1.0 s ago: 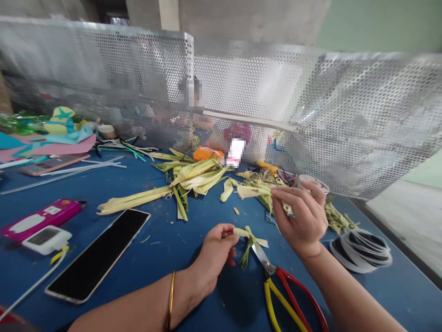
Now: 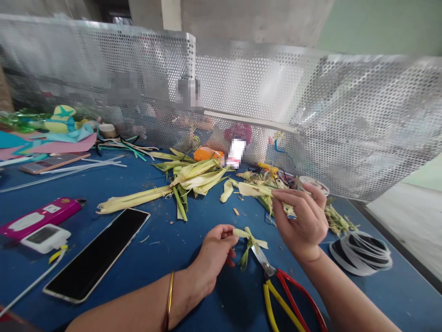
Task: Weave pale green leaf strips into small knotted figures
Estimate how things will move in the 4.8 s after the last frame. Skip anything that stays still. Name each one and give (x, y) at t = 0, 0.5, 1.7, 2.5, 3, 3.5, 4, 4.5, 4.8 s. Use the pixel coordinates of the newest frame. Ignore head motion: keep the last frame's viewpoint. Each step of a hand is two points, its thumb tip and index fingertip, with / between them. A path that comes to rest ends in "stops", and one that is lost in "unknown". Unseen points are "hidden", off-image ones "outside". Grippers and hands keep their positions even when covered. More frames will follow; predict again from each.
narrow pale green leaf strip: (258, 190) (260, 187) (260, 187) (288, 206) (296, 231) (277, 237) (265, 241) (263, 233) (265, 236)
left hand: (235, 237)/(237, 231) (240, 235)/(237, 231) (238, 236)/(238, 231) (236, 236)/(238, 231) (234, 230)/(233, 226) (254, 227)/(254, 234) (252, 230)/(251, 235) (239, 217)/(240, 222) (239, 217)/(240, 224)
right hand: (277, 196)/(274, 198) (275, 192)/(274, 196) (271, 192)/(270, 196) (309, 215)/(308, 219) (321, 244)/(323, 253) (299, 249)/(299, 255) (289, 253)/(285, 256) (285, 251)/(284, 248) (290, 250)/(292, 261)

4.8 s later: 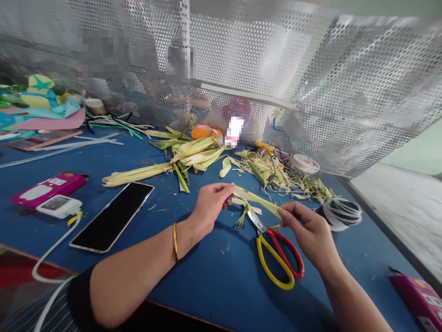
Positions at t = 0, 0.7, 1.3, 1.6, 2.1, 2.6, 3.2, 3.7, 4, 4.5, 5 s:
narrow pale green leaf strip: (258, 200) (265, 193) (388, 181) (371, 195) (350, 190) (349, 190) (349, 191) (344, 189) stops
left hand: (236, 186)/(237, 192) (241, 188)/(240, 194) (245, 196)/(242, 199) (244, 197)/(242, 199) (243, 200)/(241, 201) (244, 201)/(242, 202) (244, 201)/(242, 202) (244, 201)/(243, 202) (244, 202)/(244, 204) (244, 201)/(243, 202) (235, 187)/(236, 195)
right hand: (279, 210)/(280, 219) (280, 206)/(278, 212) (395, 199)/(386, 197) (377, 205)/(369, 205) (348, 198)/(353, 198) (349, 199)/(354, 201) (353, 197)/(352, 202) (342, 200)/(343, 202) (340, 201)/(340, 204) (366, 201)/(365, 204) (272, 202)/(268, 204)

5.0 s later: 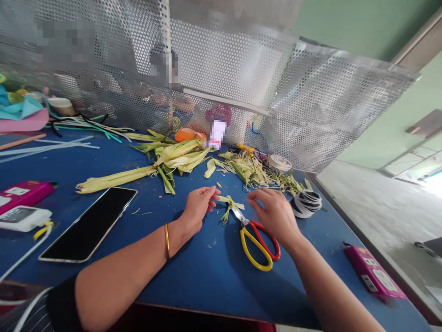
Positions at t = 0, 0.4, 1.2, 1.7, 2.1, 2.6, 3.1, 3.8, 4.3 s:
small curled husk piece: (211, 167) (211, 167) (211, 167) (211, 166) (215, 165) (220, 185) stops
left hand: (219, 186)/(220, 194) (220, 192)/(223, 197) (220, 198)/(222, 199) (212, 174)/(208, 171) (204, 174)/(207, 174) (204, 191)/(203, 185) (154, 161)/(159, 163) (173, 183)/(169, 190) (177, 160)/(175, 163)
right hand: (252, 198)/(248, 200) (230, 209)/(229, 204) (227, 210)/(229, 210) (225, 211)/(230, 209) (226, 210)/(233, 210) (288, 180)/(292, 188) (227, 222)/(227, 214) stops

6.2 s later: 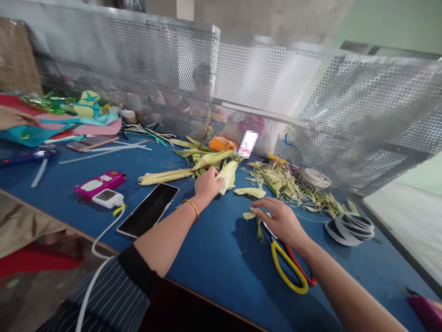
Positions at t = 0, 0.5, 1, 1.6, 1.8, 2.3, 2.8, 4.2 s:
large pale corn husk: (224, 175) (210, 156) (206, 158) (204, 164) (205, 171) stops
pale tapered husk leaf: hidden (230, 172) (241, 172) (250, 176) (242, 173) (240, 176) (239, 177) (243, 180)
left hand: (220, 179)/(218, 178) (202, 163)/(200, 163) (197, 161)/(197, 161) (222, 168)/(219, 165) (244, 181)/(238, 184) (241, 184)/(236, 188) (238, 184)/(233, 189) (253, 184)/(248, 191)
right hand: (253, 207)/(250, 207) (239, 180)/(239, 184) (241, 173)/(243, 173) (260, 180)/(259, 177) (255, 182)/(253, 179) (245, 185)/(244, 191) (248, 189)/(249, 192) (281, 197)/(281, 194)

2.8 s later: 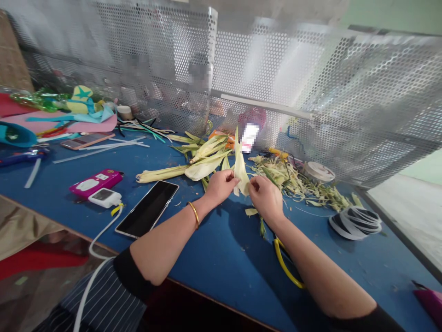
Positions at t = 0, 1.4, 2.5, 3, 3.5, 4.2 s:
scissors with red and yellow handles: (281, 255) (281, 255) (281, 255) (281, 255) (281, 255) (286, 238)
pale tapered husk leaf: (240, 172) (245, 175) (257, 189) (270, 202) (272, 202) (264, 189)
left hand: (239, 180)/(234, 185) (255, 179)/(249, 187) (269, 195)/(264, 198) (273, 197)/(272, 194) (272, 201)/(266, 206) (262, 190)/(256, 197)
right hand: (250, 185)/(251, 188) (284, 193)/(284, 189) (269, 203)/(271, 217) (273, 203)/(273, 213) (278, 200)/(276, 208) (292, 246)/(289, 236)

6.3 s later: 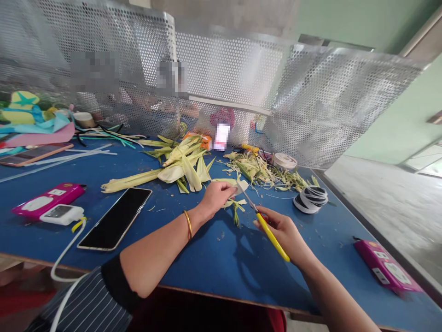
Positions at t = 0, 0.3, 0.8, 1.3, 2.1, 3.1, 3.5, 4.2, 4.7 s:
scissors with red and yellow handles: (263, 221) (269, 215) (274, 229) (252, 232) (267, 208) (272, 218) stops
pale tapered husk leaf: (237, 186) (230, 184) (217, 176) (219, 176) (227, 184) (234, 192) (242, 192) (246, 202) (248, 204)
left hand: (237, 188)/(236, 196) (234, 184)/(233, 190) (216, 169)/(214, 174) (214, 170)/(209, 170) (223, 180)/(220, 181) (237, 189)/(234, 191) (238, 191)/(234, 193) (249, 204)/(244, 209) (251, 212)/(248, 216)
right hand: (252, 222)/(250, 209) (258, 215)/(260, 205) (298, 217)/(254, 217) (242, 232)/(237, 224) (258, 202)/(260, 203) (236, 200)/(238, 202) (252, 186)/(252, 195) (257, 182)/(256, 190) (252, 185)/(254, 196)

